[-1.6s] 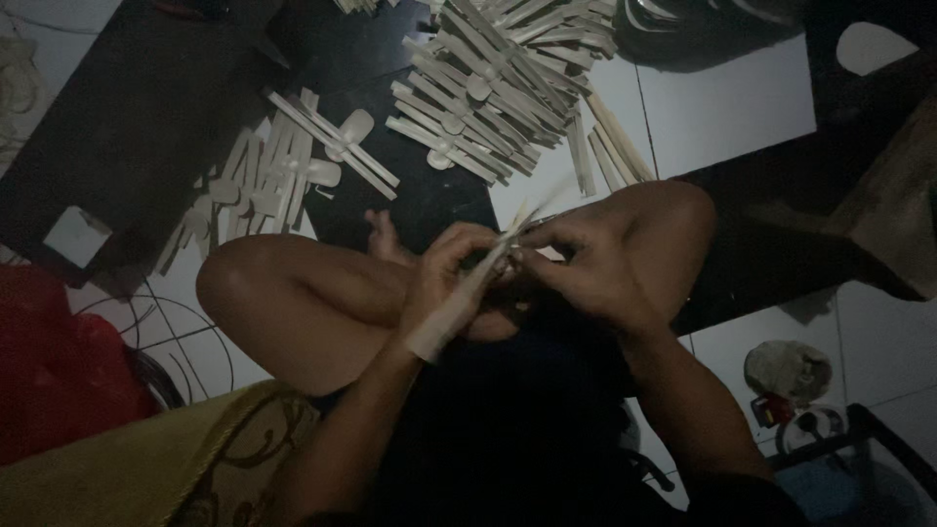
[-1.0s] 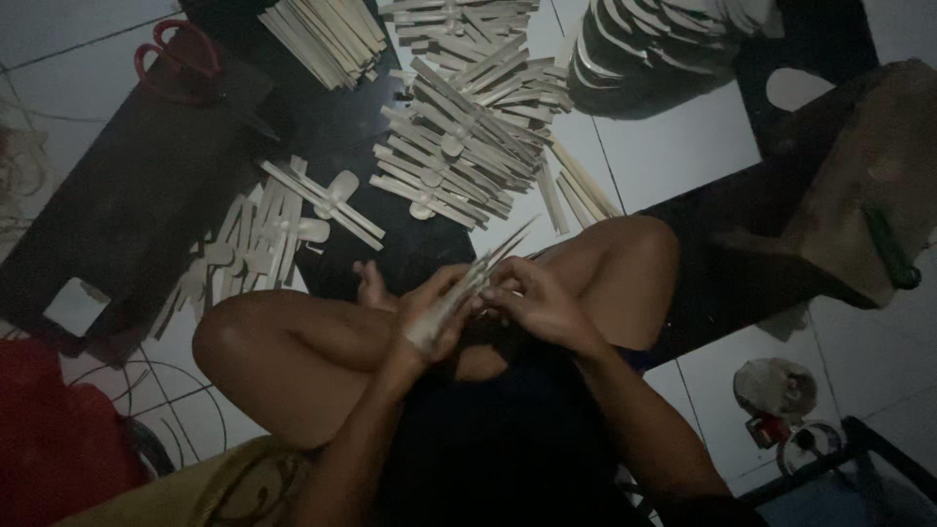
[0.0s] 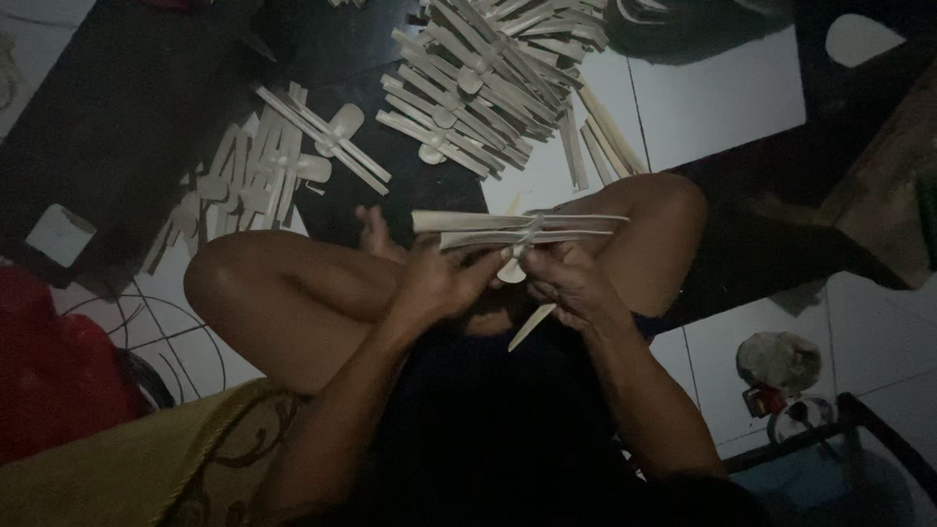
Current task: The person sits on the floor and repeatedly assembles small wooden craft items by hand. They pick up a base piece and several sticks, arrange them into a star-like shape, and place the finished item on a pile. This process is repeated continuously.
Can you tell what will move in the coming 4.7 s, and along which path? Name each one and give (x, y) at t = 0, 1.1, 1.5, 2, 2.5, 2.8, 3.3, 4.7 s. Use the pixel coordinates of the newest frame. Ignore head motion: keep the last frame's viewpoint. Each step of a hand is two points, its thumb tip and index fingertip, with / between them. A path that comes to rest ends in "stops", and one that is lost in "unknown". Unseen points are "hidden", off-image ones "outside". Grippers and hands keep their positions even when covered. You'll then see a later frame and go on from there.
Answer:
pale woven base with crosswise strips: (520, 233) (512, 238) (507, 233) (505, 225) (502, 230) (519, 236) (527, 233) (498, 217)
thin pale strip: (534, 321) (533, 311) (533, 307) (502, 245) (493, 248) (495, 250) (498, 253) (499, 239)
left hand: (502, 258)/(500, 243) (495, 254)/(490, 244) (499, 256)/(497, 249) (489, 254)/(488, 233) (491, 259)/(488, 236) (494, 268)/(492, 254) (473, 267)/(466, 245) (480, 251)/(485, 234)
right hand: (528, 252)/(514, 244) (512, 251)/(508, 238) (511, 250)/(504, 238) (515, 258)/(517, 234) (518, 260)/(512, 245) (513, 247)/(504, 242) (517, 247)/(504, 248) (535, 238)/(539, 211)

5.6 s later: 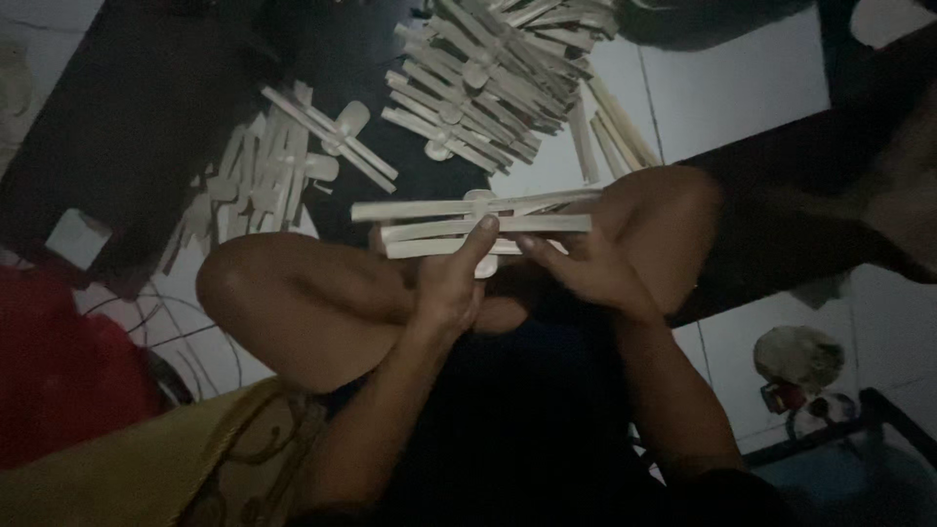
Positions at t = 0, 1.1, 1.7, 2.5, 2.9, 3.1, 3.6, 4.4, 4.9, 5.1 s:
pale woven base with crosswise strips: (482, 225) (493, 222) (482, 203) (471, 130) stops
thin pale strip: (461, 247) (472, 247) (481, 226) (479, 171) (478, 152) (478, 152) (478, 152) hidden hidden hidden
pale woven base with crosswise strips: (335, 136) (335, 136) (335, 136) (343, 142) (335, 141) (333, 148) (372, 176) (449, 207) (457, 190) (439, 184)
left hand: (488, 224)/(492, 208) (491, 246)/(498, 221) (481, 221)/(484, 196) (381, 158)/(337, 164) (362, 168)/(345, 159) (365, 162)/(366, 148) (374, 183)/(364, 162) (436, 214)/(443, 196) (466, 215)/(474, 201) (454, 204)/(466, 190)
right hand: (527, 244)/(517, 221) (545, 236)/(533, 226) (574, 220)/(583, 193) (592, 156)/(614, 139) (616, 134)/(622, 133) (612, 137)/(626, 127) (611, 135)/(643, 111) (594, 140)/(600, 141) (530, 225)/(525, 214) (535, 234)/(529, 246)

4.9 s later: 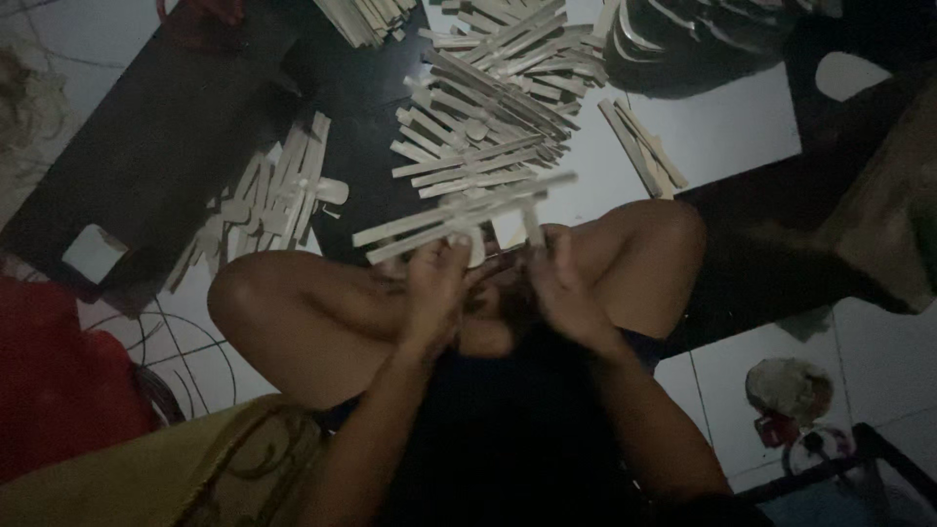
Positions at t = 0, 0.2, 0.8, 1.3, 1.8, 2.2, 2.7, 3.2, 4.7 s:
pale woven base with crosswise strips: (463, 220) (446, 214) (464, 204) (494, 221) (502, 238) (499, 235) (519, 242) (511, 255) (510, 252)
thin pale strip: (533, 234) (538, 243) (544, 292) (539, 265) (596, 273) (526, 269) (533, 268) (530, 258) hidden
left hand: (468, 243)/(477, 229) (458, 232)/(469, 219) (478, 230)/(481, 222) (498, 247)/(510, 237) (510, 260)/(513, 249) (509, 257)/(513, 244) (517, 263)/(520, 245) (518, 271)/(522, 255) (514, 262)/(516, 248)
right hand: (530, 255)/(525, 244) (535, 263)/(528, 274) (564, 340)/(556, 298) (552, 273)/(552, 252) (536, 275)/(536, 255) (538, 274)/(536, 251) (541, 272)/(537, 266) (533, 265)/(534, 253) (539, 262)/(536, 249)

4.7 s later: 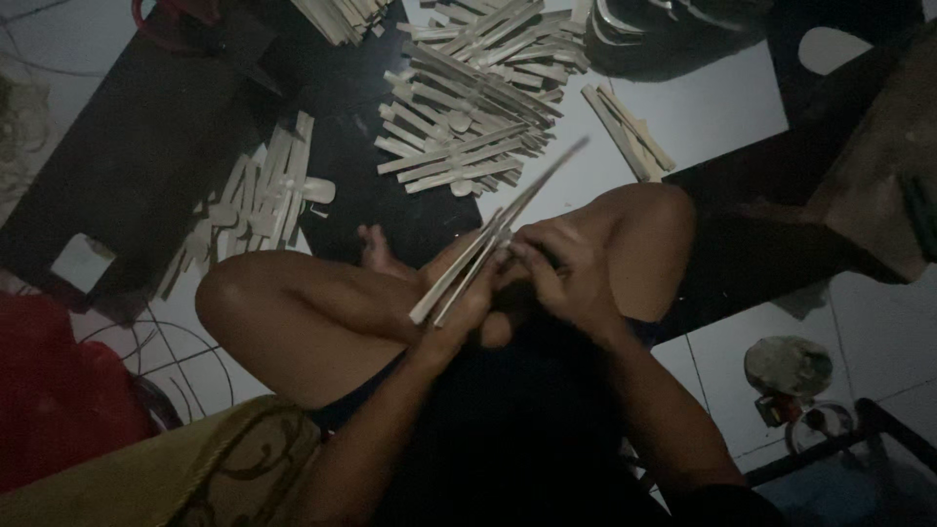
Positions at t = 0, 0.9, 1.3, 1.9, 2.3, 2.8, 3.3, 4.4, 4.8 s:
pale woven base with crosswise strips: (489, 239) (503, 234) (520, 235) (519, 242) (511, 231) (504, 233) (499, 232) (525, 242) (548, 229)
thin pale strip: hidden hidden (556, 323) (543, 314) (526, 288) (505, 255) (525, 260) (585, 272) (582, 259)
left hand: (497, 250)/(499, 235) (497, 259)/(500, 246) (500, 258)/(503, 245) (500, 264)/(496, 246) (496, 256)/(489, 240) (486, 263)/(491, 240) (490, 263)/(488, 243) (499, 272)/(494, 260) (468, 262)/(468, 249)
right hand: (521, 248)/(518, 236) (522, 255)/(523, 232) (527, 260)/(520, 244) (523, 258)/(508, 247) (514, 257)/(514, 250) (524, 264)/(522, 248) (518, 263)/(525, 249) (517, 264)/(508, 265) (534, 253)/(529, 243)

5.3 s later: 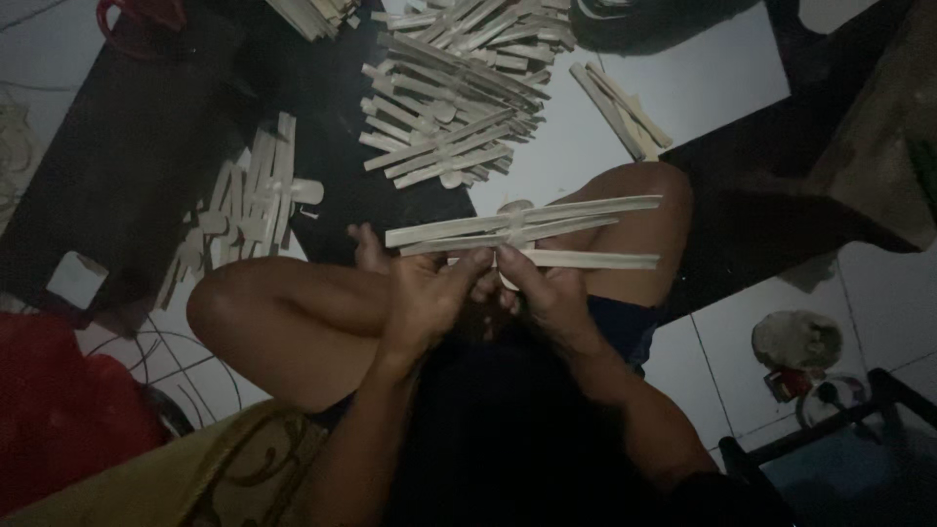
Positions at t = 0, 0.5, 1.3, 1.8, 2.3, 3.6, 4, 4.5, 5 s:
pale woven base with crosswise strips: (515, 228) (511, 225) (490, 212) (471, 198) (446, 158) stops
thin pale strip: (556, 259) (542, 245) (510, 229) (488, 219) (452, 174) stops
pale woven base with crosswise strips: (278, 187) (278, 187) (278, 187) (278, 187) (278, 187) (303, 156) (292, 153) (305, 142) (405, 186)
thin pale strip: hidden hidden hidden hidden hidden (551, 165) (610, 256) (588, 271) (537, 227)
left hand: (482, 253)/(484, 251) (486, 263)/(492, 245) (479, 243)/(479, 218) (433, 209)/(462, 222) (340, 144)/(326, 136) (327, 160)/(303, 193) (337, 158)/(311, 183) (333, 165)/(335, 157) (428, 222)/(439, 213)
right hand: (508, 252)/(499, 251) (530, 233)/(507, 225) (538, 222)/(514, 236) (516, 213)/(495, 222) (526, 124)/(536, 123) (556, 159)/(543, 155) (599, 260)/(623, 242) (618, 288)/(603, 257) (495, 238)/(497, 217)

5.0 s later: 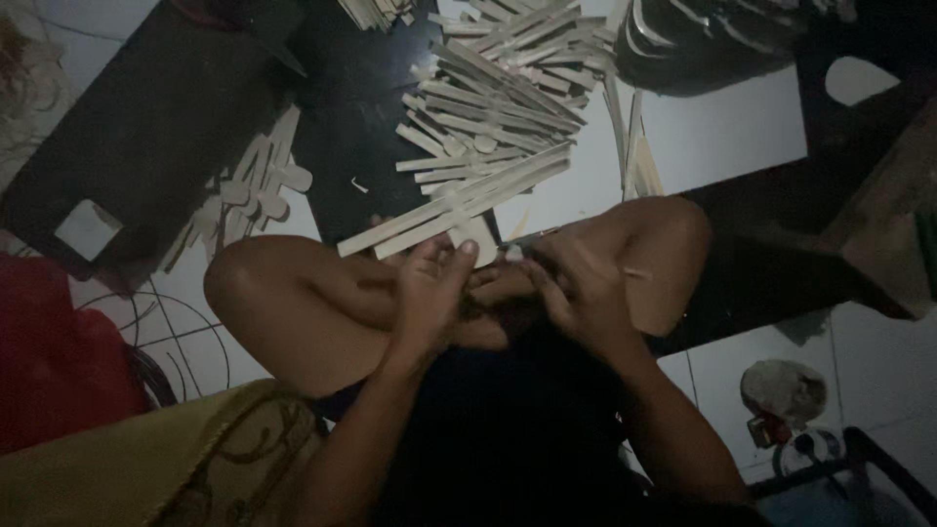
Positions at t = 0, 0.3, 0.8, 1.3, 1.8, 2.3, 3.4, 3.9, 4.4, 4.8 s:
pale woven base with crosswise strips: (460, 209) (494, 242) (509, 253) (525, 266) (527, 271) (528, 273) (544, 285) (524, 280) (533, 272) (552, 276)
thin pale strip: (574, 263) (585, 279) (551, 289) (545, 290) (548, 299) (554, 302) hidden hidden hidden (558, 350)
left hand: (471, 245)/(479, 236) (505, 273)/(507, 264) (508, 277)/(508, 260) (518, 285)/(525, 276) (523, 295)/(523, 292) (526, 304)/(527, 285) (520, 302)/(528, 285) (525, 285)/(531, 264) (528, 296)/(525, 280) (535, 297)/(537, 285)
right hand: (531, 268)/(536, 248) (528, 293)/(530, 265) (552, 296)/(551, 286) (558, 293)/(552, 275) (551, 299)/(550, 286) (551, 306)/(544, 291) (543, 296)/(544, 283) (552, 287)/(551, 277) (553, 289)/(553, 278) (564, 296)/(554, 271)

